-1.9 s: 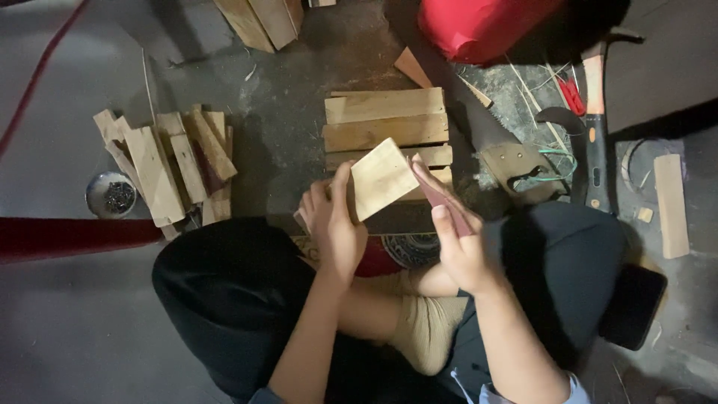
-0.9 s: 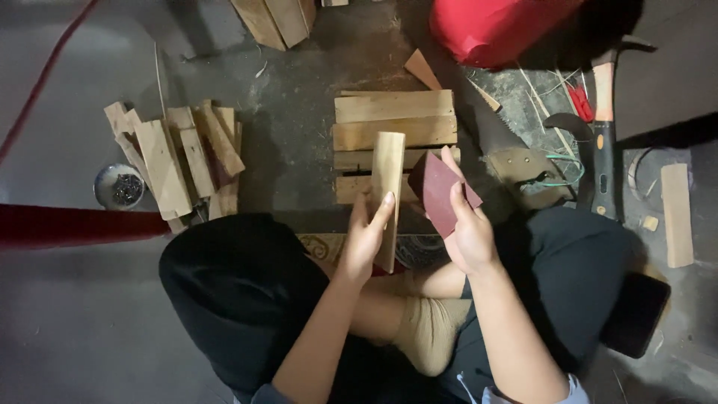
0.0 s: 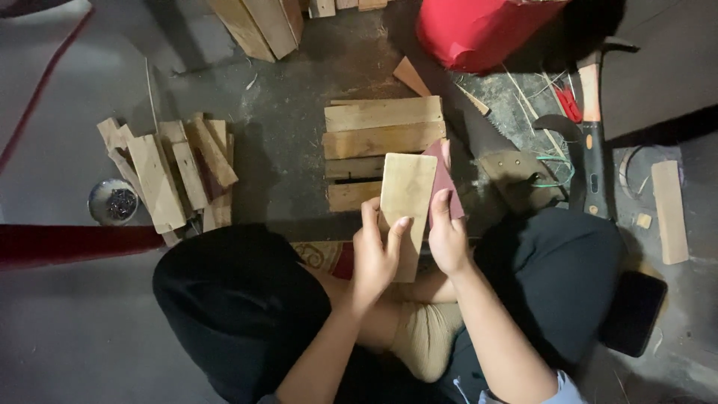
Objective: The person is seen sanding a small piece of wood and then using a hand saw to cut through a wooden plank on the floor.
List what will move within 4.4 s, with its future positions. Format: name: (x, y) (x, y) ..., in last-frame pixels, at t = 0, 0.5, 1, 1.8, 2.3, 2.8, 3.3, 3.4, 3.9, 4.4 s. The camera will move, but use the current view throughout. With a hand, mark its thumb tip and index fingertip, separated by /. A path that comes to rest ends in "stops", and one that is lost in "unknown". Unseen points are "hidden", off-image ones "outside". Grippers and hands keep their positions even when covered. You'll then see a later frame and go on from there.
pale sanded wooden plank: (405, 213) (406, 214) (406, 214) (411, 218) (411, 221) (417, 224) (409, 224) (410, 222) (413, 220) (371, 201)
maroon sandpaper with white backing: (444, 180) (445, 173) (444, 178) (451, 161) (456, 167) (467, 171) (457, 172) (454, 172) (458, 165) (496, 177)
left hand: (407, 219)/(391, 202) (408, 218)/(393, 197) (408, 218)/(392, 199) (408, 216)/(400, 200) (407, 219)/(401, 200) (412, 226)/(406, 204) (412, 227)/(403, 204) (408, 225)/(399, 204) (411, 229)/(399, 209) (373, 199)/(347, 183)
right hand: (428, 172)/(431, 148) (435, 170)/(432, 144) (428, 181)/(428, 148) (460, 162)/(439, 147) (457, 182)/(442, 129) (486, 174)/(466, 154) (435, 179)/(429, 138) (458, 172)/(423, 153) (462, 168)/(453, 151) (500, 180)/(498, 166)

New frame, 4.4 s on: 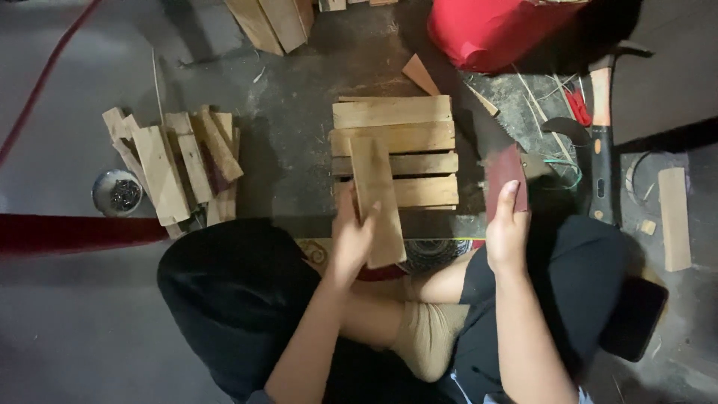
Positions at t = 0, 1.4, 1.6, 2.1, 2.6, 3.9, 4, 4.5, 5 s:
pale sanded wooden plank: (377, 201) (379, 143) (377, 141) (375, 126) (373, 122) (388, 134) (381, 157) (351, 206) (344, 203)
maroon sandpaper with white backing: (505, 182) (454, 223) stops
hand saw with wooden handle: (484, 130) (487, 140) (484, 136) (494, 115) (506, 124) (477, 138) (476, 143) (478, 129) (478, 129)
left hand: (379, 199)/(354, 182) (361, 189)/(336, 152) (361, 188)/(339, 156) (346, 164)/(337, 109) (359, 162)/(331, 112) (390, 171)/(345, 134) (394, 200)/(349, 167) (314, 196)/(374, 182) (357, 211)/(367, 205)
right hand: (508, 185)/(506, 170) (506, 212)/(513, 208) (511, 202)/(513, 205) (551, 197)/(555, 188) (586, 242)/(583, 233) (516, 210)/(520, 202) (516, 208)/(523, 197) (455, 241)/(451, 226) (455, 293)/(451, 261)

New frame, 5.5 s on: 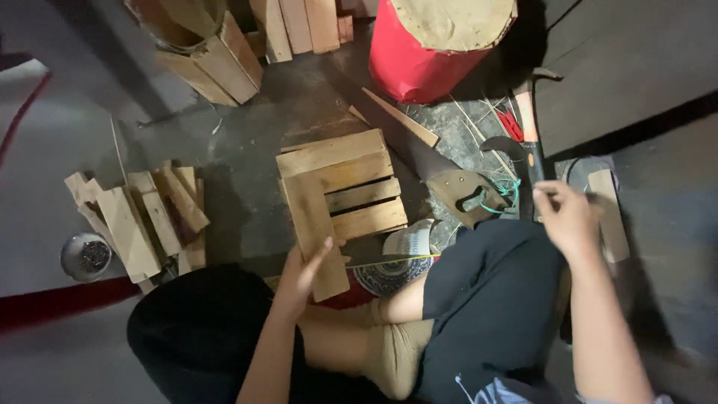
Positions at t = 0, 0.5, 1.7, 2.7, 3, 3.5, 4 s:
pale sanded wooden plank: (315, 235) (325, 242) (310, 194) (304, 194) stops
hand saw with wooden handle: (420, 153) (420, 153) (420, 153) (423, 145) (421, 143) (498, 149) (583, 156)
tan-brown flat wooden plank: (402, 118) (402, 118) (402, 118) (402, 118) (402, 118) (386, 105) (399, 115)
left hand: (337, 234)/(326, 230) (354, 241)/(335, 239) (315, 199)/(293, 189) (431, 211)/(431, 203) (426, 194)/(426, 180) (425, 147)/(388, 146) (421, 148)/(393, 156)
right hand: (537, 194)/(538, 189) (450, 159)/(455, 147) (434, 181)/(438, 168) (470, 210)/(475, 216) (476, 207)/(478, 203) (574, 231)/(583, 213) (595, 280)/(614, 283)

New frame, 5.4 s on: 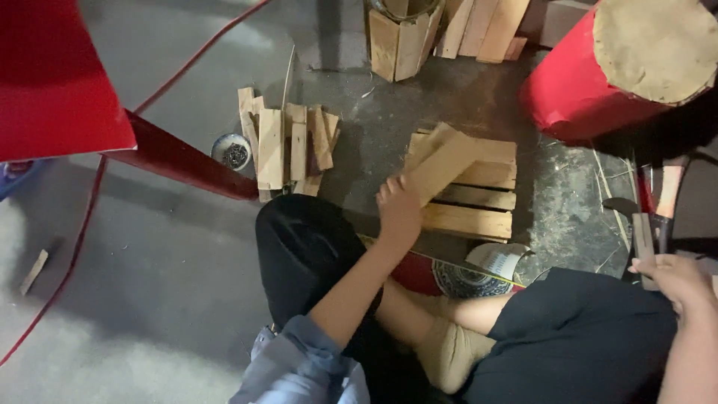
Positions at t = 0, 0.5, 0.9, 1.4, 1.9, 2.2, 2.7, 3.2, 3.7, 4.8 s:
pale sanded wooden plank: (424, 157) (298, 115) hidden hidden hidden hidden hidden hidden hidden hidden
hand saw with wooden handle: (639, 191) (598, 190) (598, 191) (598, 182) (598, 182) (598, 182) (598, 182) (598, 182) (597, 192) (595, 177)
tan-brown flat wooden plank: (440, 171) (308, 128) (279, 125) (282, 125) (283, 125) (289, 134) (274, 135) stops
narrow wooden strip: (298, 151) (298, 151) (298, 151) (298, 151) (303, 145) (333, 141) (392, 176) (417, 211) (435, 228) (427, 215)
left hand: (418, 206)/(401, 178) (302, 155)/(282, 144) (285, 160)/(258, 149) (294, 150)/(262, 152) (275, 151)/(264, 151) (306, 169)/(258, 150) (414, 185)/(383, 181) (428, 219)/(421, 225) (439, 245)/(434, 247) (434, 232)/(429, 241)
right hand: (634, 267)/(642, 271) (567, 251)/(591, 253) (564, 230)/(562, 227) (313, 153)/(328, 136) (307, 151)/(318, 143) (337, 155)/(350, 148) (409, 229)/(423, 202) outside (565, 237)/(589, 252) (570, 234)/(592, 244)

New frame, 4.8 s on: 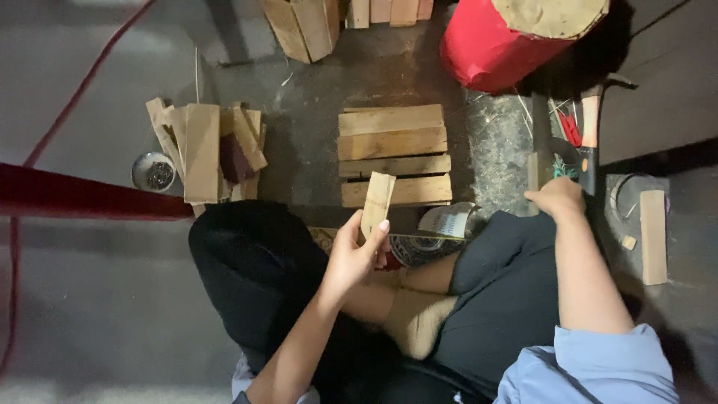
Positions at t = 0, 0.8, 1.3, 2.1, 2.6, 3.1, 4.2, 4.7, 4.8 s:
hand saw with wooden handle: (541, 135) (620, 129) (646, 171) (471, 196) (523, 147) (497, 153) (469, 157) (440, 161) (433, 158)
narrow wooden strip: (377, 208) (361, 201) (360, 198) (394, 118) (383, 118) stops
left hand: (387, 223)/(385, 233) (380, 225)/(354, 203) (374, 218)/(357, 198) (388, 132)/(388, 110) (387, 180)/(397, 184) (354, 215)/(352, 257) (347, 203)/(343, 234) (383, 143)/(369, 120) (385, 132)/(372, 107)
right hand: (527, 195)/(549, 200) (637, 178)/(644, 175) (670, 240)/(685, 238) (534, 328)/(534, 299) (503, 299)/(526, 292) (492, 298)/(507, 288) (476, 298)/(490, 289) (458, 287)/(466, 281) (453, 285)/(460, 277)

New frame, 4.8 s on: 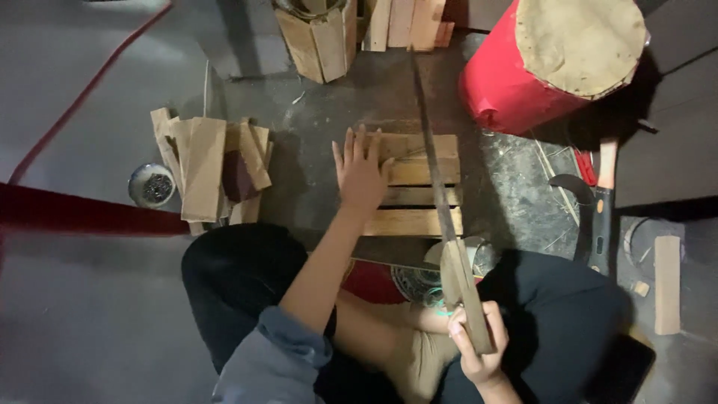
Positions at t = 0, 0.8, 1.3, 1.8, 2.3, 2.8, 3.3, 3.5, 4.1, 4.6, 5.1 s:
hand saw with wooden handle: (441, 200) (424, 203) (418, 200) (414, 201) (416, 199) (421, 202) (504, 219) (496, 214) (445, 198) (423, 205) (416, 199)
narrow wooden strip: (388, 147) (389, 143) (387, 143) (389, 144) (390, 139) (388, 132) (403, 141) (401, 135) (393, 141) stops
left hand: (389, 160)/(376, 135) (388, 154)/(376, 130) (386, 154)/(378, 134) (385, 159)/(379, 138) (386, 153)/(379, 134) (386, 145)/(378, 127) (389, 164)/(384, 134) (391, 162)/(384, 136) (391, 156)/(381, 132) stops
right hand: (457, 327)/(465, 319) (443, 319)/(448, 314) (433, 305)/(429, 308) (423, 297)/(421, 302) (422, 292)/(419, 298) (434, 303)/(430, 314) (527, 338)/(524, 343) (518, 337)/(514, 340) (471, 303)/(466, 313) (448, 310)/(441, 317) (438, 301)/(433, 307)

